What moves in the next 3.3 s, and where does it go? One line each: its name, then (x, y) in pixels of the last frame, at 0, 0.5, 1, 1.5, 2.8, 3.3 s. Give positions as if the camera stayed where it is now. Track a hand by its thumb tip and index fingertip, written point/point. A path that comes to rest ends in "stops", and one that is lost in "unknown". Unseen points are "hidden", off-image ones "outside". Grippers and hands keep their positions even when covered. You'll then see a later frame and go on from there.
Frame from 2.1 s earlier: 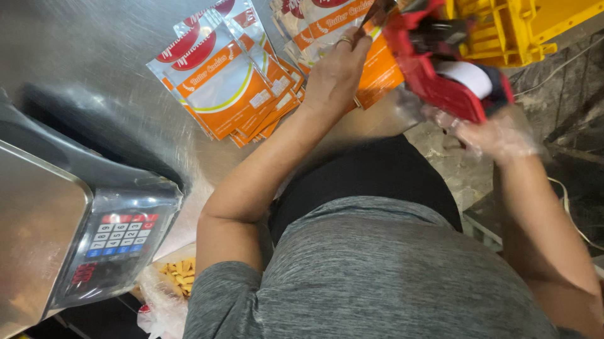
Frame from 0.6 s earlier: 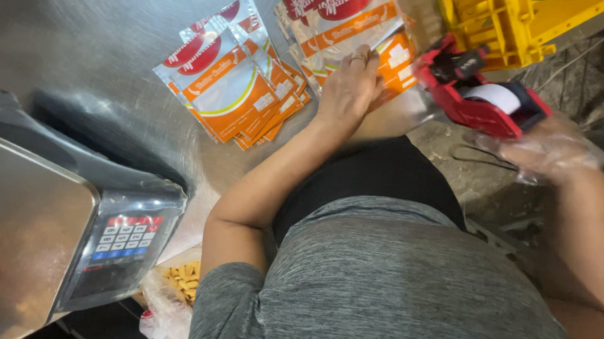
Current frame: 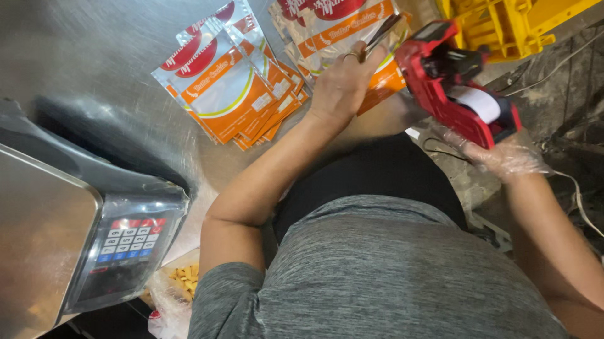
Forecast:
red price label gun: (453, 85) (489, 94) (471, 85) (442, 102) (471, 90) (469, 79)
bunch of orange cookie pouches: (345, 30) (344, 33) (344, 27) (337, 24) (209, 87) (209, 87)
left hand: (362, 73)/(374, 50) (378, 84)/(364, 69) (368, 77)/(374, 50) (354, 64)/(363, 36) (363, 80)/(356, 50) (356, 52)/(347, 45)
right hand: (440, 142)/(447, 101) (485, 154)/(484, 109) (454, 136)/(460, 102) (448, 151)/(466, 115) (448, 138)/(455, 111) (478, 110)/(457, 98)

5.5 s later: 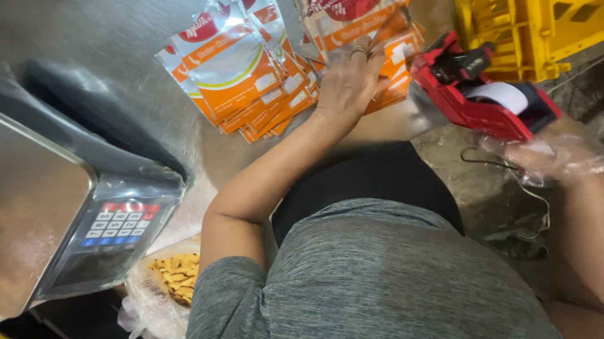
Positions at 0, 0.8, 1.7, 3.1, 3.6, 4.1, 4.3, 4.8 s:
red price label gun: (478, 91) (447, 73) (463, 73) (474, 92) (482, 85) (481, 82) (478, 83) (457, 71)
left hand: (383, 76)/(377, 48) (363, 60)/(374, 40) (367, 53)/(361, 52) (372, 65)/(379, 43) (372, 54)/(364, 50) (375, 70)/(384, 48) (375, 72)/(375, 61) (356, 56)/(372, 27)
right hand: (479, 143)/(500, 124) (456, 124)/(495, 132) (507, 91)/(476, 85) (487, 141)/(497, 129) (484, 149)/(476, 109) (476, 143)/(473, 107) (473, 135)/(465, 110) (482, 99)/(470, 99)

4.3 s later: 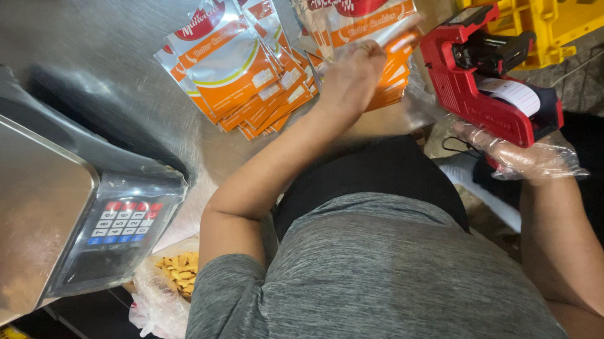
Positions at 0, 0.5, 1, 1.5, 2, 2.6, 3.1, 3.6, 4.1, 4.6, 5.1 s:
red price label gun: (484, 77) (462, 65) (492, 89) (479, 87) (479, 71) (487, 52) (485, 52) (445, 75) (491, 104) (451, 103) (487, 98)
bunch of orange cookie pouches: (368, 24) (350, 20) (360, 23) (363, 25) (350, 17) (235, 25) (229, 64) stops
bunch of orange cookie pouches: hidden hidden hidden hidden hidden (362, 25) (362, 25) (350, 43) (355, 47) (354, 40) (354, 42)
left hand: (377, 67)/(378, 55) (358, 51)/(374, 20) (384, 70)/(378, 50) (373, 67)/(372, 58) (369, 55)/(363, 51) (259, 31)/outside (327, 93)/(312, 49) (358, 99)/(364, 75) (362, 87)/(373, 63) (383, 100)/(369, 65) (372, 87)/(366, 80)
right hand: (478, 131)/(470, 106) (488, 95)/(475, 95) (483, 149)/(487, 114) (465, 144)/(461, 118) (478, 114)/(468, 93) (474, 110)/(466, 84) (467, 113)/(461, 97) (437, 128)/(444, 91) (481, 163)/(482, 130) (459, 152)/(479, 122) (485, 144)/(472, 123)

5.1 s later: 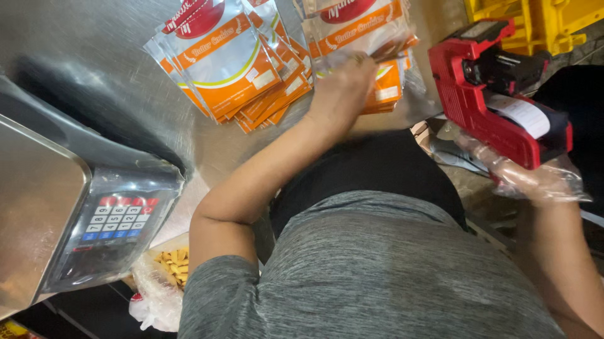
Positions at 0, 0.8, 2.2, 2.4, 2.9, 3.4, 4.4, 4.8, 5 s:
red price label gun: (494, 92) (442, 104) (478, 79) (477, 78) (490, 101) (497, 97) (490, 93) (468, 82) (474, 72)
bunch of orange cookie pouches: (359, 32) (356, 29) (356, 24) (361, 26) (366, 22) (371, 21) (345, 15) (215, 48) (221, 50)
left hand: (375, 79)/(370, 72) (365, 74)/(375, 44) (362, 50)/(363, 49) (363, 48)/(361, 49) (384, 83)/(383, 54) (380, 62)/(369, 61) (344, 56)/(345, 44) (222, 59)/(217, 36) (244, 84)/(225, 38)
right hand: (490, 140)/(477, 118) (423, 153)/(435, 121) (448, 132)/(455, 102) (476, 127)/(460, 107) (511, 143)/(502, 129) (472, 145)/(487, 107) (465, 146)/(466, 117) (439, 134)/(440, 120) (442, 127)/(444, 109)

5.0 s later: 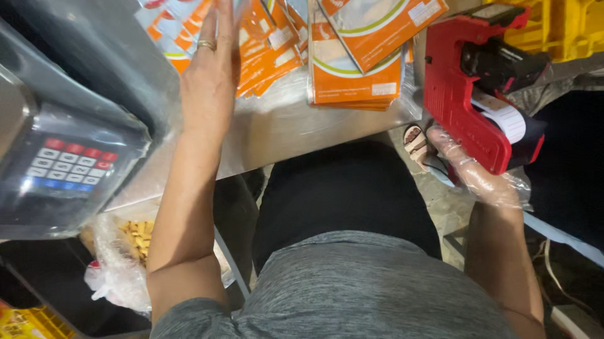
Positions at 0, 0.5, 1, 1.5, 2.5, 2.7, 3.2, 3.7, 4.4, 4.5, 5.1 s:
red price label gun: (478, 89) (480, 78) (479, 82) (432, 73) (471, 124) (460, 111) (471, 128) (475, 119) (478, 122) (476, 118) (479, 111)
bunch of orange cookie pouches: (219, 13) (238, 26) (238, 26) (238, 26) hidden hidden hidden hidden hidden hidden hidden
orange cookie pouch: (377, 21) outside (367, 9) (299, 25) (260, 8) (260, 8) (260, 8) (260, 8) hidden hidden hidden
orange cookie pouch: hidden hidden hidden hidden (406, 20) (407, 22) (406, 16) (397, 15) (287, 1) (269, 13) (269, 13)
left hand: (239, 58)/(225, 0) (356, 34)/(365, 4) (354, 31)/(345, 26) (349, 20)/outside (364, 63)/(376, 39) (365, 50)/(376, 35) (375, 77)/(386, 40) (378, 76)/(385, 39) (295, 47)/outside (325, 65)/(323, 16) (379, 68)/(375, 66)
right hand: (436, 139)/(442, 121) (438, 135)/(447, 114) (425, 141)/(432, 124) (411, 127)/(425, 118) (428, 162)/(434, 154) (415, 162)/(415, 160) (433, 174)/(445, 154) (430, 164)/(446, 141) (428, 169)/(436, 151) (427, 167)/(436, 149) (426, 159)/(441, 134)

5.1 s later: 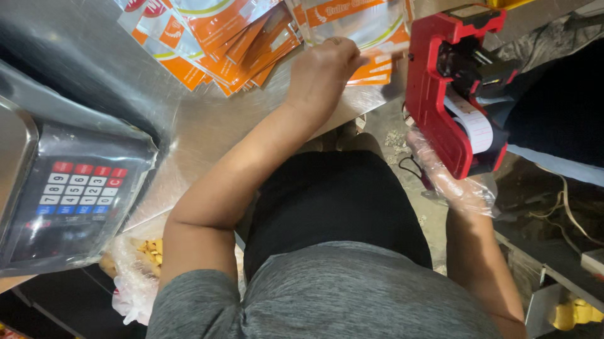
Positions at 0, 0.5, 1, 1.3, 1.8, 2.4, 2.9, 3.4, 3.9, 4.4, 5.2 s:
red price label gun: (458, 89) (421, 89) (477, 102) (447, 79) (467, 102) (458, 74) (439, 76) (477, 99) (502, 81) (423, 66) (454, 81)
bunch of orange cookie pouches: (353, 19) (341, 14) (365, 21) (335, 16) (352, 19) (346, 16) (350, 21) (345, 16) (355, 2) (345, 1) (337, 18)
left hand: (354, 59)/(349, 58) (344, 51)/(352, 27) (362, 41)/(353, 35) (357, 37)/(361, 14) (356, 60)/(357, 48) (356, 44)/(354, 36) (354, 35)/(348, 27) (356, 47)/(352, 35) (362, 40)/(361, 27) (348, 21)/outside (359, 54)/(345, 55)
right hand: (413, 144)/(424, 118) (459, 101)/(430, 98) (427, 143)/(436, 118) (418, 134)/(432, 100) (441, 153)/(443, 111) (435, 134)/(431, 105) (420, 131)/(431, 94) (454, 158)/(457, 126) (449, 138)/(459, 106) (453, 156)/(457, 107) (438, 122)/(431, 102)

